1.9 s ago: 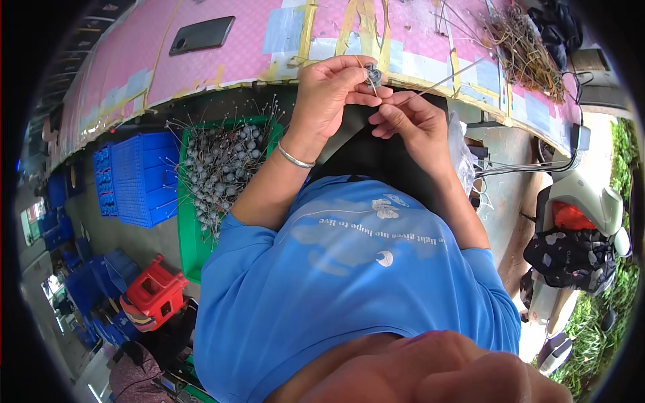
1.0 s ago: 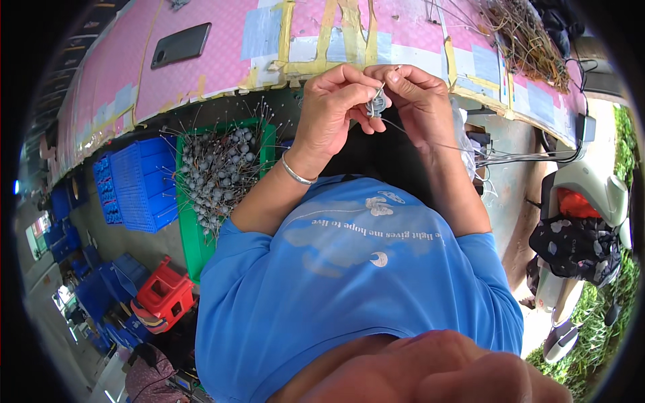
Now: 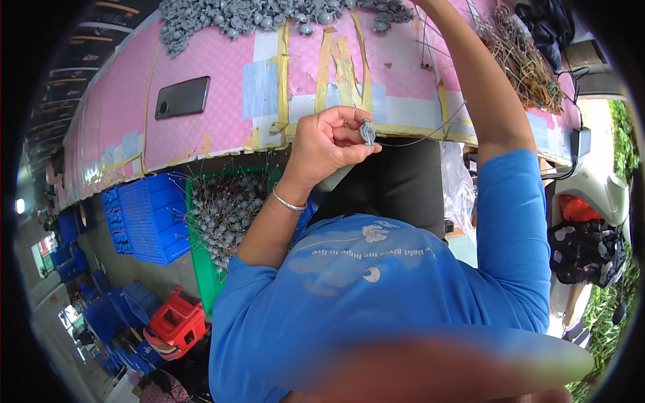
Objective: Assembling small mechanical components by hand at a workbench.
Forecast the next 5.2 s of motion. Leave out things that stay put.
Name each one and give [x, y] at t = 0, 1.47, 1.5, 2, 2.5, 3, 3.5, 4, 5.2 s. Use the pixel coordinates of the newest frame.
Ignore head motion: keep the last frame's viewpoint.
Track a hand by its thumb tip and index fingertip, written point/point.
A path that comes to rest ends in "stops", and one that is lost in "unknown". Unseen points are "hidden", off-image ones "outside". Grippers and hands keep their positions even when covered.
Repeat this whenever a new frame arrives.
gray plastic housing half: [368, 133] [359, 142] [358, 142] [363, 154] [379, 154] [373, 145] [366, 182] [341, 193] hidden
thin wire with rubber band: [423, 139] [394, 154] [393, 155] [394, 147] [395, 139] [396, 131] [398, 183] [350, 214] hidden
gray plastic dome cap: hidden [371, 97] [369, 104] [371, 153] [386, 153] [380, 138] [366, 179] [342, 190] hidden
left hand: [370, 148]/[368, 118] [366, 158]/[357, 128] [366, 159]/[357, 129] [363, 163]/[362, 137] [375, 165]/[382, 135] [375, 155]/[367, 129] [358, 187]/[352, 171] [329, 203]/[326, 189] [378, 49]/[385, 34]
right hand: outside [381, 100]/[376, 82] [380, 109]/[376, 91] [379, 158]/[372, 147] [396, 150]/[380, 135] [388, 141]/[381, 120] [380, 187]/[373, 167] [367, 175]/[354, 169] [448, 98]/[440, 97]

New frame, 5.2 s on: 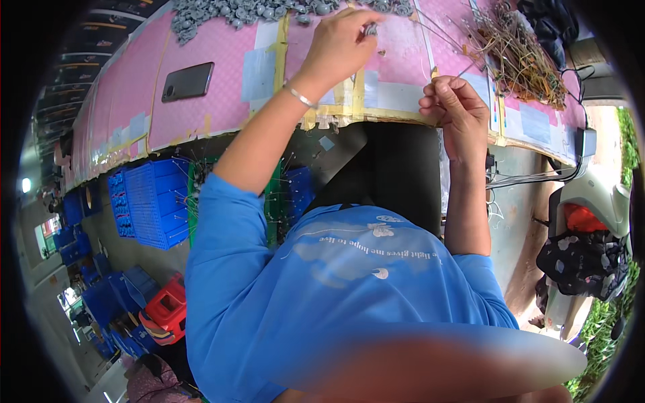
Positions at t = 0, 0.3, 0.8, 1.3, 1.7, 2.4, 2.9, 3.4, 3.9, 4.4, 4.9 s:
gray plastic housing half: [370, 30] [362, 90] [352, 111] [377, 152] [373, 141] [350, 110] [357, 116] [357, 116] [349, 115] [356, 133] [370, 136]
thin wire with rubber band: [468, 69] [425, 56] [363, 141] [397, 210] [422, 190] [392, 158] [411, 149] [411, 140] [389, 127] hidden hidden
gray plastic dome cap: hidden hidden hidden hidden hidden hidden hidden hidden [364, 81] [365, 130] [377, 134]
left hand: [374, 37]/[382, 23] [365, 98]/[366, 79] [342, 106]/[355, 98] [368, 146]/[381, 140] [368, 149]/[376, 125] [354, 125]/[355, 93] [357, 134]/[361, 106] [360, 132]/[363, 103] [355, 132]/[347, 101] [362, 144]/[358, 117] [367, 147]/[372, 114]
right hand: [442, 84]/[435, 84] [393, 101]/[390, 104] [373, 146]/[373, 143] [386, 126]/[373, 128] [381, 115]/[373, 120] outside outside outside [370, 90]/[365, 71] [370, 140]/[368, 128] [388, 130]/[373, 114]

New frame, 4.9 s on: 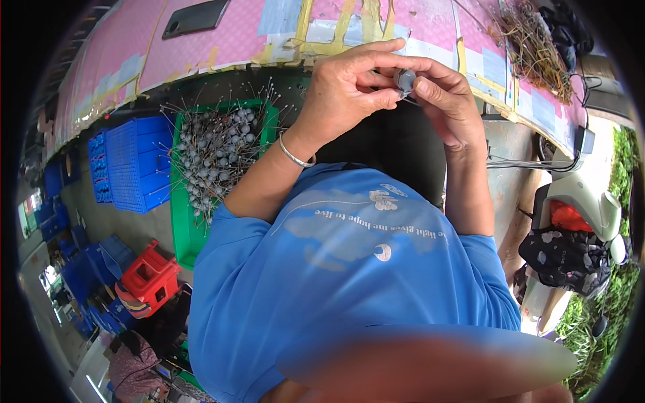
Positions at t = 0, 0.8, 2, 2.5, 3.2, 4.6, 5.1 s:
gray plastic housing half: [400, 82] [397, 84] [244, 124] hidden hidden hidden hidden
thin wire with rubber band: hidden [428, 84] [267, 108] hidden hidden hidden hidden
gray plastic dome cap: [407, 81] [399, 81] [246, 121] hidden hidden hidden hidden
gray plastic housing half: hidden hidden hidden hidden outside [404, 64] [388, 65]
thin wire with rubber band: hidden hidden hidden hidden [454, 14] [429, 36] [398, 98]
left hand: [393, 93]/[406, 61] [390, 94]/[388, 77] [240, 136]/[235, 124] [283, 50]/[281, 29] outside [397, 78]/[406, 54] [380, 57]/[393, 51]
right hand: [421, 78]/[405, 62] [415, 91]/[411, 69] [386, 91]/[376, 70] [481, 39]/[484, 31] [473, 37]/[472, 22] [427, 72]/[419, 79] [409, 103]/[409, 103]

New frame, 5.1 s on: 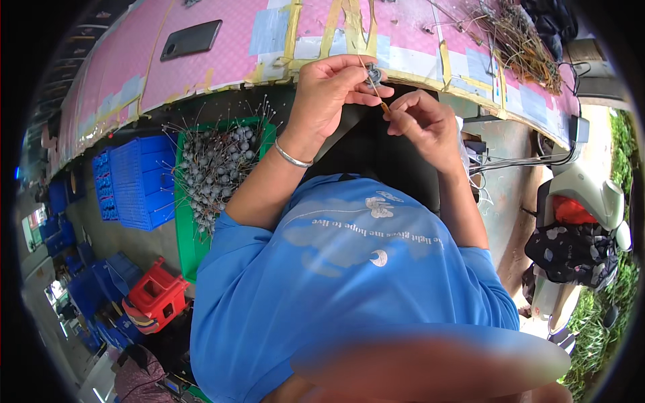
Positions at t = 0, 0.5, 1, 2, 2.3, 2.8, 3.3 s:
gray plastic housing half: [372, 76] [394, 105] [390, 92] [362, 76] [363, 75] [358, 83] [363, 93]
thin wire with rubber band: [385, 107] [433, 154] [436, 141] [409, 107] [405, 106] [387, 101] hidden
gray plastic dome cap: hidden hidden hidden hidden hidden [367, 66] [371, 91]
left hand: [363, 69]/[376, 62] [386, 94]/[398, 92] [387, 106]/[391, 76] [365, 90]/[365, 65] [368, 89]/[365, 64] [366, 97]/[357, 69] [370, 105]/[366, 80]
right hand: [397, 111]/[396, 110] [410, 79]/[393, 83] [391, 72]/[381, 73] outside [407, 5]/[404, 4] [377, 75]/[372, 63] [379, 99]/[376, 88]

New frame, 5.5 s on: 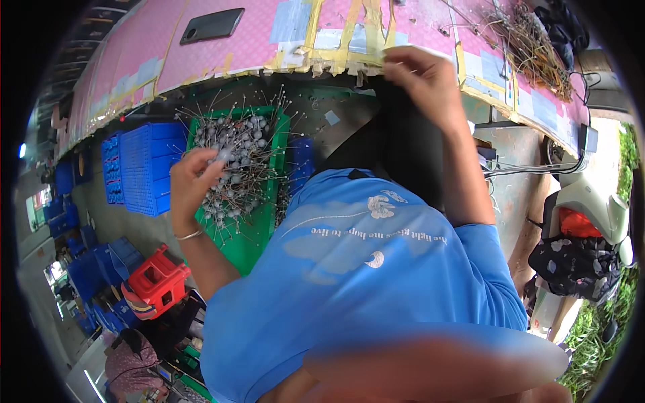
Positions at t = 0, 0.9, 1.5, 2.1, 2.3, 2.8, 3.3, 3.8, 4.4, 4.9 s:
gray plastic housing half: hidden outside [370, 57] [368, 65] [371, 65] [373, 76] [392, 105] [396, 95] [384, 109] [380, 109]
thin wire with rubber band: hidden hidden [352, 26] [351, 43] [346, 39] [406, 103] [430, 130] [450, 147] [439, 136] [432, 131]
left hand: [227, 163]/[223, 151] [405, 2]/[407, 0] [374, 66]/[377, 50] [367, 72]/[369, 55] [370, 72]/[374, 58] [358, 64]/[372, 58] [389, 91]/[397, 92] [395, 110]/[396, 75] [385, 125]/[389, 97] [384, 123]/[385, 98]
right hand: [393, 66]/[390, 56] [475, 54]/[464, 50] [379, 71]/[381, 71] [379, 85]/[381, 84] [378, 86]/[381, 85] [388, 84]/[382, 74] [409, 73]/[401, 79] [394, 70]/[387, 72] outside [426, 1]/outside

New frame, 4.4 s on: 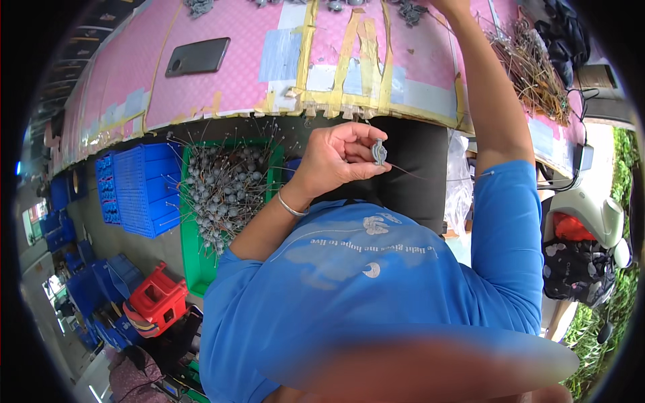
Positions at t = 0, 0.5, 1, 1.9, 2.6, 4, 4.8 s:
gray plastic housing half: [379, 152] [375, 150] [360, 124] [364, 132] [386, 124] [305, 149] hidden
thin wire with rubber band: [433, 179] [426, 173] [423, 158] [396, 174] hidden [322, 171] hidden
gray plastic dome cap: hidden hidden [385, 74] [372, 128] [390, 121] [305, 145] hidden
left hand: [380, 169]/[384, 139] [379, 166]/[379, 138] [369, 141]/[360, 112] [368, 140]/[367, 122] [390, 147]/[388, 104] [298, 163]/[292, 150] [352, 17]/[348, 7]
right hand: outside [423, 22]/[421, 14] [395, 82]/[393, 65] [378, 135]/[373, 124] [398, 119]/[383, 108] [359, 132]/[346, 120] [378, 148]/[368, 139]

